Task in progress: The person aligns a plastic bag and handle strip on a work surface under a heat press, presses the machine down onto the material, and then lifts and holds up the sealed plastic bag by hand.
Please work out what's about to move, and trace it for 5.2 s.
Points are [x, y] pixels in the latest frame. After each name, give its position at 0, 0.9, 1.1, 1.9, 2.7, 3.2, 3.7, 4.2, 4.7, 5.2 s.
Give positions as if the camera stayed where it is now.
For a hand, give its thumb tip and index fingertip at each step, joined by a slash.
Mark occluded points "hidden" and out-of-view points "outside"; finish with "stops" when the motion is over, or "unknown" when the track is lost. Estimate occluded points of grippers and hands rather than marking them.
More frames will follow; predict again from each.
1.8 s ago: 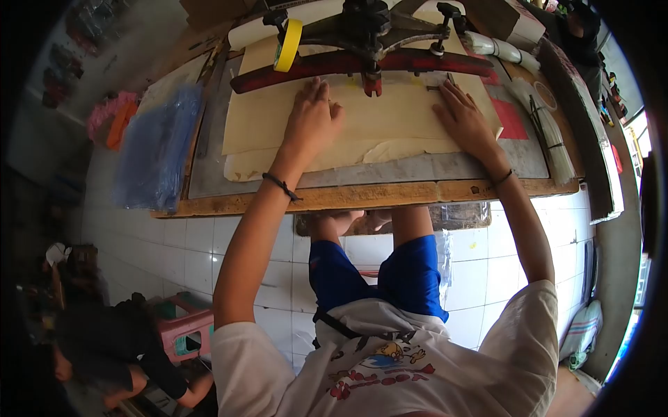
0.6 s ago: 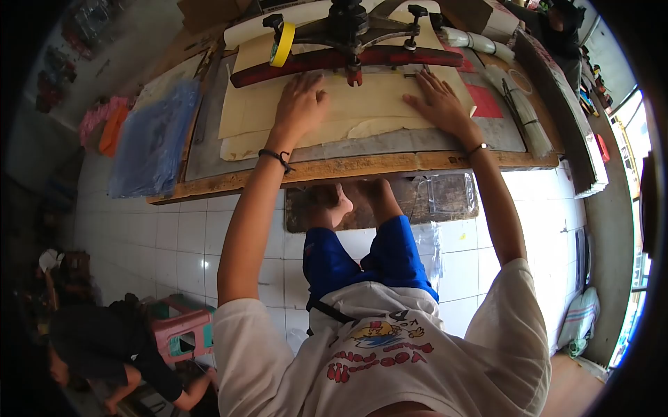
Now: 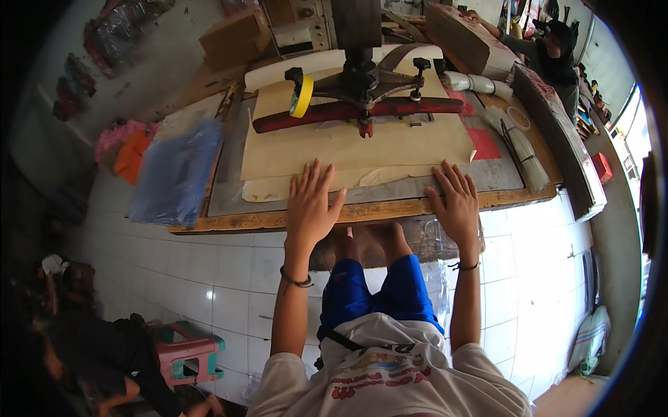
clear plastic handle strip: hidden hidden hidden hidden hidden hidden hidden hidden [539, 167] [549, 150]
right hand: [431, 187]/[438, 167] [435, 189]/[438, 173] [435, 189]/[438, 173] [435, 188]/[437, 172] [436, 187]/[438, 174] [436, 188]/[439, 173] [436, 188]/[438, 173] [526, 166]/[530, 159] [543, 165]/[544, 165] [572, 150]/[573, 144]

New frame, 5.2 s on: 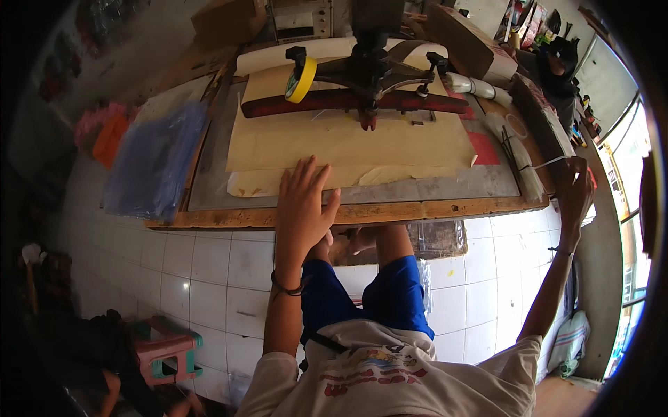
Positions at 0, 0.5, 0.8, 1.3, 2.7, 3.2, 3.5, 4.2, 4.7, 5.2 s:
clear plastic handle strip: [550, 162] [406, 156] [384, 138] [381, 138] [376, 131] [378, 133] [379, 129] stops
left hand: [334, 191]/[325, 165] [376, 176]/[381, 165] [340, 144]/[350, 135] [344, 138]/[350, 132] [340, 131]/[347, 125] stops
right hand: [573, 164]/[573, 159] [434, 150]/[432, 144] [426, 144]/[419, 137] [416, 135]/[405, 126] [407, 135]/[403, 127] [412, 133]/[408, 127] stops

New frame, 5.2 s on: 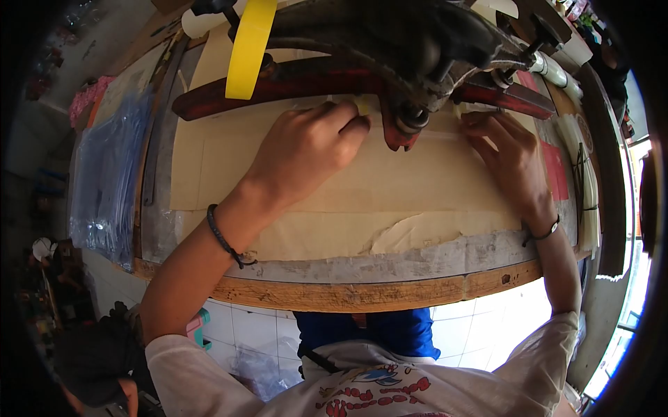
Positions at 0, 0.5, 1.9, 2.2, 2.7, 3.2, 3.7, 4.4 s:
left hand: [341, 131]/[358, 122] [347, 132]/[359, 124] [343, 131]/[355, 126] [340, 157]/[355, 131] [317, 278]/[296, 224] [322, 281]/[299, 224] stops
right hand: [471, 138]/[474, 127] [471, 138]/[473, 130] [470, 138]/[474, 131] [482, 164]/[482, 140] [491, 264]/[504, 238] [490, 270]/[500, 248] [490, 271]/[500, 251] [491, 269]/[496, 252]

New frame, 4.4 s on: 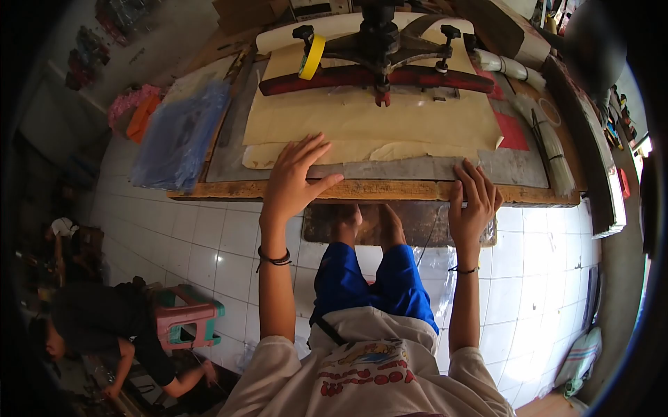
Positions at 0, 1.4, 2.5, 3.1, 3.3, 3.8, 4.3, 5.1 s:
right hand: [458, 181]/[458, 168] [460, 183]/[457, 176] [460, 184]/[457, 176] [460, 184]/[457, 176] [461, 184]/[457, 177] [461, 186]/[457, 177] [461, 188]/[457, 178] [462, 197]/[462, 183]

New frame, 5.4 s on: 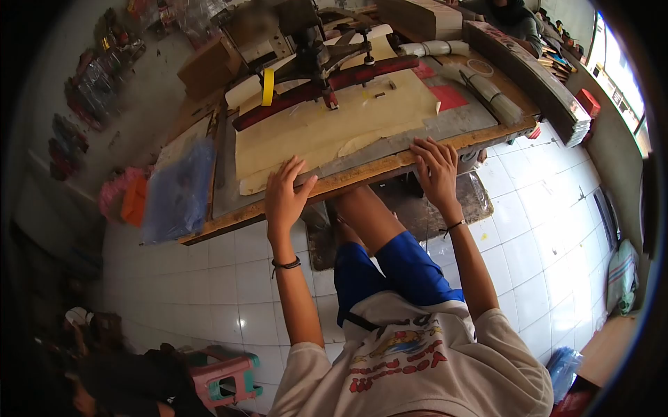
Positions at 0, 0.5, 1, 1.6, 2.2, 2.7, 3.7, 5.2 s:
clear plastic handle strip: [347, 108] [347, 108] [347, 108] [363, 123] [345, 112] stops
left hand: [314, 178]/[301, 162] [314, 179]/[301, 163] [310, 174]/[298, 158] [355, 136]/[352, 132] [320, 128]/[315, 106] [322, 125]/[315, 109] [319, 124]/[316, 107] [321, 120]/[316, 108]
right hand: [420, 158]/[415, 147] [420, 162]/[414, 151] [418, 169]/[416, 158] [375, 122]/[378, 129] [381, 99]/[380, 98] [378, 105]/[367, 85] stops

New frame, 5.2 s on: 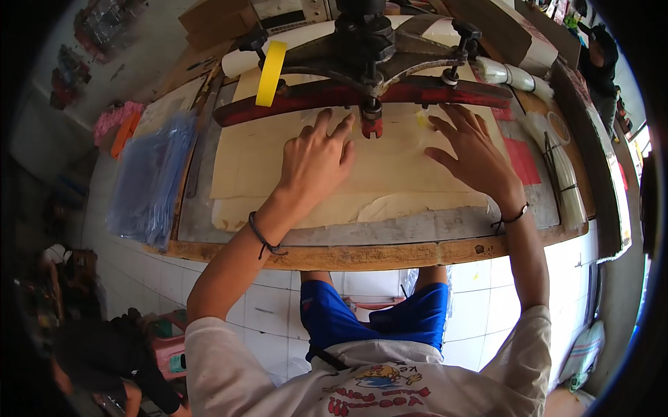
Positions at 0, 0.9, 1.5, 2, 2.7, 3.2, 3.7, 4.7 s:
left hand: [347, 144]/[344, 121] [352, 144]/[345, 110] [352, 140]/[348, 111] [350, 141]/[351, 110] [351, 140]/[352, 108] [352, 136]/[343, 115] [358, 135]/[351, 121] [356, 135]/[345, 125]
right hand: [432, 152]/[434, 114] [409, 148]/[419, 105] stops

